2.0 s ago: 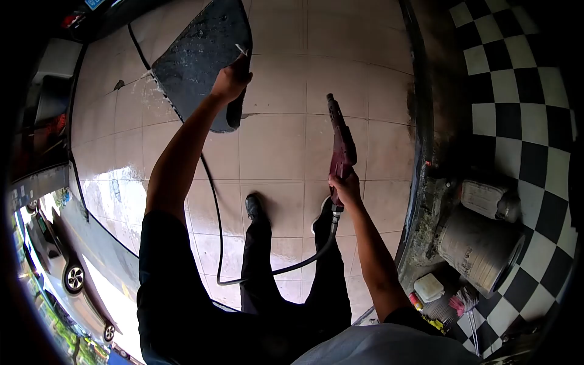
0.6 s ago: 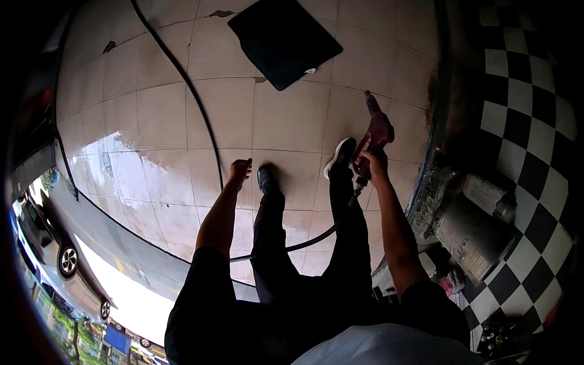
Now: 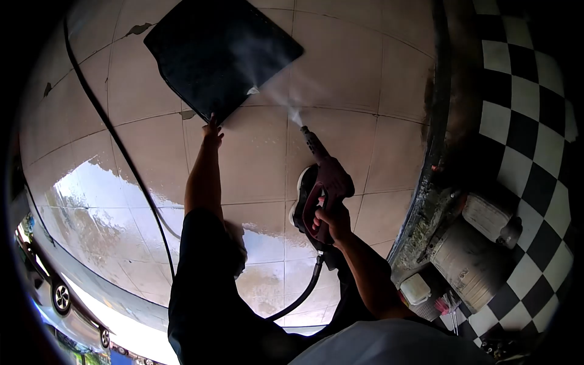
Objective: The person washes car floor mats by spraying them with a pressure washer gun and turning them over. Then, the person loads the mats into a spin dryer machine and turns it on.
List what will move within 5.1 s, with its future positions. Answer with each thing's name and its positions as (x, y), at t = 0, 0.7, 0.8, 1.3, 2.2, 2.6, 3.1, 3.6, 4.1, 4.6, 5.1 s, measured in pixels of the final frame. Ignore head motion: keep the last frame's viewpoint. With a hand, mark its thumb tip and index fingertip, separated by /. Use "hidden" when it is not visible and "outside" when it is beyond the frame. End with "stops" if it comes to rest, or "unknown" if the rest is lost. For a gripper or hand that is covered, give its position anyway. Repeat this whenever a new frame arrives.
small dark car floor mat: (222, 57) (216, 51) (214, 53) (196, 65) (75, 135) (49, 156) (66, 153) (91, 45) (153, 28) stops
maroon pressure washer gun: (328, 181) (310, 198) (310, 200) (326, 216) (453, 99) (110, 108) outside outside hidden hidden outside
black pressure washer hose: (151, 201) (140, 223) (140, 226) (135, 253) outside outside (152, 362) (88, 306) hidden hidden hidden
left hand: (213, 113)/(212, 121) (228, 110)/(230, 117) (229, 113)/(231, 121) (196, 121)/(198, 131) unknown
right hand: (319, 215)/(321, 200) (303, 238)/(305, 223) (303, 238)/(307, 223) (313, 257)/(317, 239) (436, 189)/(421, 140) (198, 226)/(202, 171) (331, 59)/(334, 46) outside unknown

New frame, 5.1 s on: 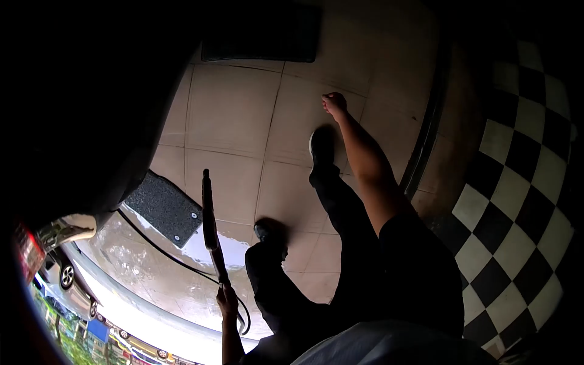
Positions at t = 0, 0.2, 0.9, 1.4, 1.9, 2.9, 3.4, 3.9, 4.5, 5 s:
dark car floor mat with ribbed heel pad: (262, 33) (262, 33) (334, 99) (361, 134) stops
maroon pressure washer gun: (211, 224) (213, 204) (227, 241) (339, 300) (383, 291) (359, 331) (388, 321) (395, 327) (377, 313) (367, 319)
black pressure washer hose: (187, 266) (190, 242) (184, 294) (202, 346) (242, 347) outside outside outside outside outside
left hand: (224, 284)/(231, 292) (232, 264)/(239, 273) (236, 303)/(235, 304) (306, 337)/(308, 330) (245, 364)/(241, 361) outside outside outside outside outside
right hand: (322, 98)/(325, 101) (313, 67)/(318, 70) (379, 146)/(389, 149) (323, 309)/(322, 306) (374, 294)/(373, 295) (349, 336)/(354, 330) (374, 326)/(378, 321) (380, 329)/(381, 334) (361, 321)/(366, 314) (355, 328)/(362, 317)

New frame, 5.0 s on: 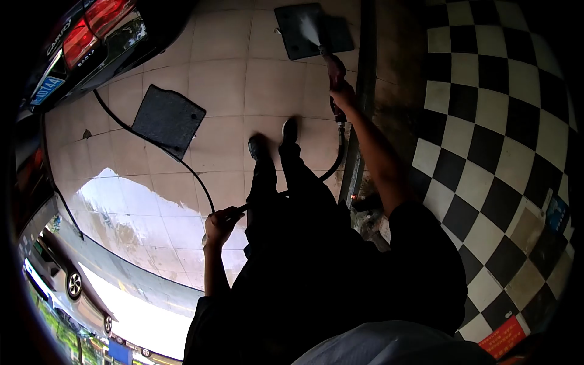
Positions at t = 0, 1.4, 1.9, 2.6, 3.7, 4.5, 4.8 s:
maroon pressure washer gun: (336, 78) (338, 97) (324, 79) (347, 100) (330, 81) (326, 59) (361, 72)
black pressure washer hose: (207, 195) (208, 201) (211, 198) (210, 196) (210, 188) (225, 159) (231, 156)
left hand: (241, 215)/(238, 212) (238, 223)/(236, 221) (241, 218)/(239, 215) (239, 219)/(236, 218) (240, 213)/(237, 210) (244, 196)/(241, 193) (254, 190)/(252, 187)
right hand: (330, 90)/(334, 85) (330, 111)/(334, 107) (323, 96)/(327, 88) (339, 115)/(342, 113) (327, 96)/(332, 89) (322, 69)/(327, 65) (353, 81)/(355, 81)

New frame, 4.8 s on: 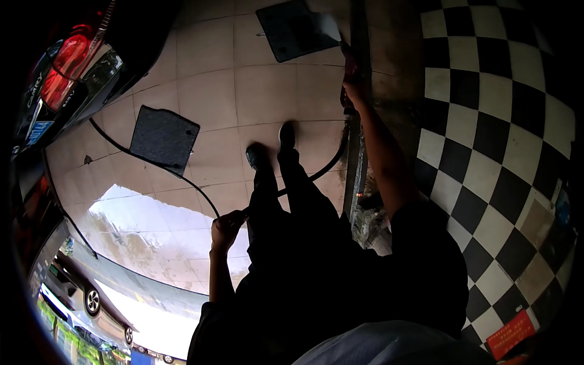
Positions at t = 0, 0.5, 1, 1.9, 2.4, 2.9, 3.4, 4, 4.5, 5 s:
dark car floor mat with ribbed heel pad: (296, 31) (296, 31) (296, 31) (296, 31) (300, 33) (286, 13) (272, 31) (274, 45) stops
maroon pressure washer gun: (350, 73) (315, 104) (333, 96) (355, 84) (354, 82) (339, 82) (351, 71) (311, 78) (330, 104) (341, 103)
black pressure washer hose: (210, 201) (207, 213) (206, 208) (204, 190) stops
left hand: (245, 218)/(243, 214) (239, 243)/(235, 240) (238, 243)/(235, 240) (262, 91)/(259, 97) (280, 52)/(275, 58) outside (300, 63)/(296, 59) (274, 138)/(270, 138) (273, 135)/(271, 138) (284, 96)/(282, 101)
right hand: (342, 84)/(345, 83) (314, 119)/(317, 115) (327, 115)/(331, 112) (346, 98)/(346, 97) (348, 91)/(349, 89) (336, 95)/(337, 94) (345, 87)/(346, 88) (312, 97)/(311, 92) (322, 121)/(325, 114) (334, 115)/(334, 112)

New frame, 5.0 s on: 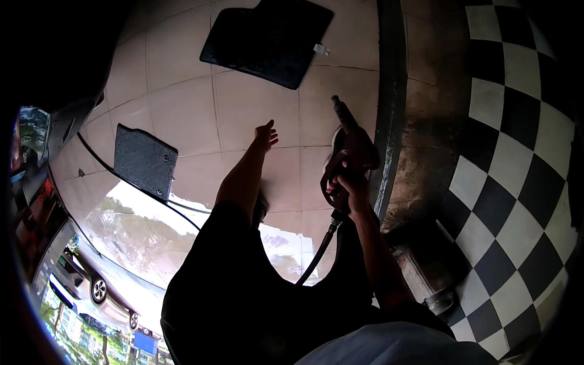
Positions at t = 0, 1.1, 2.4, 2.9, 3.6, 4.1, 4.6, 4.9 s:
dark car floor mat with ribbed heel pad: (266, 40) (265, 46) (202, 109) (134, 170) (139, 169) stops
maroon pressure washer gun: (354, 153) (344, 133) (258, 236) (179, 332) outside outside (89, 287) (93, 252)
black pressure washer hose: (182, 215) (182, 215) (182, 215) (182, 215) (167, 330) (151, 350) (116, 282) (109, 266)
left hand: (272, 119)/(271, 125) (283, 76)/(285, 82) (149, 146)/(154, 148) (152, 245)/(148, 235) outside (139, 361)/(140, 363) (120, 297)/(122, 295) (109, 262)/(114, 265)
right hand: (340, 177)/(340, 169) (342, 166)/(343, 156) (302, 220)/(303, 206) (230, 291)/(232, 268) (168, 347)/(165, 340) (115, 344)/(113, 341) (106, 299)/(106, 286) (141, 234)/(148, 227)

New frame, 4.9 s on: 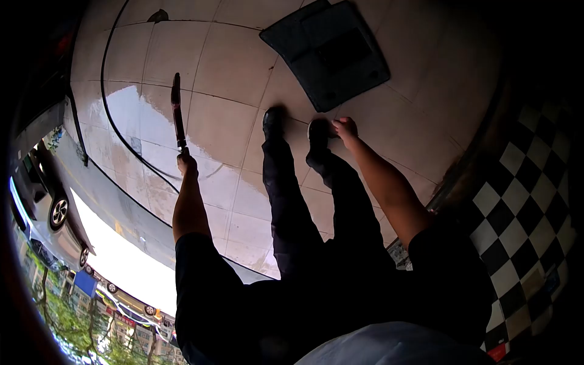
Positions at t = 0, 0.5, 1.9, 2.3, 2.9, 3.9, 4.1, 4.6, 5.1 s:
small dark car floor mat: (285, 35) (285, 35) (356, 39) (410, 137) (424, 349) (417, 350) (428, 347) (447, 324) (442, 310)
dark car floor mat with ribbed heel pad: (336, 57) (336, 57) (325, 61) (390, 133) (421, 327) (411, 346) (422, 342) (439, 320) (436, 306)
maroon pressure washer gun: (178, 111) (204, 64) (235, 61) (235, 61) hidden hidden hidden hidden hidden
black pressure washer hose: (141, 162) (142, 145) (113, 63) (113, 63) hidden hidden hidden hidden hidden
left hand: (186, 146)/(187, 154) (215, 95)/(212, 103) (307, 32)/(304, 27) (403, 110)/(392, 98) (410, 327)/(409, 321) (405, 350)/(404, 348) (418, 345)/(418, 343) (439, 322)/(438, 321) (440, 299)/(439, 298)
right hand: (330, 121)/(338, 119) (346, 103)/(354, 107) (340, 86)/(346, 87) (403, 146)/(421, 134) (406, 333)/(413, 332) (402, 354)/(404, 354) (415, 349)/(417, 349) (441, 322)/(442, 321) (444, 298)/(444, 297)

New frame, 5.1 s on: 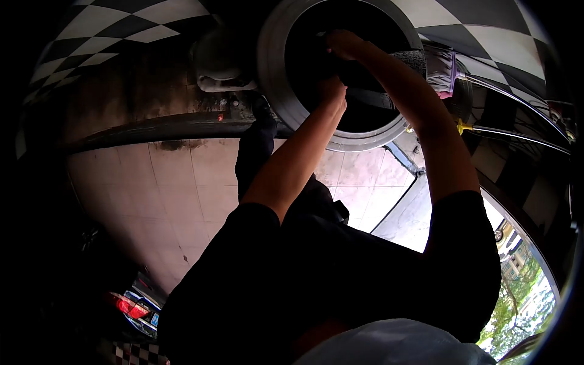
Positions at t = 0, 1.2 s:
left hand: (335, 73)/(337, 75) (315, 104)/(315, 102)

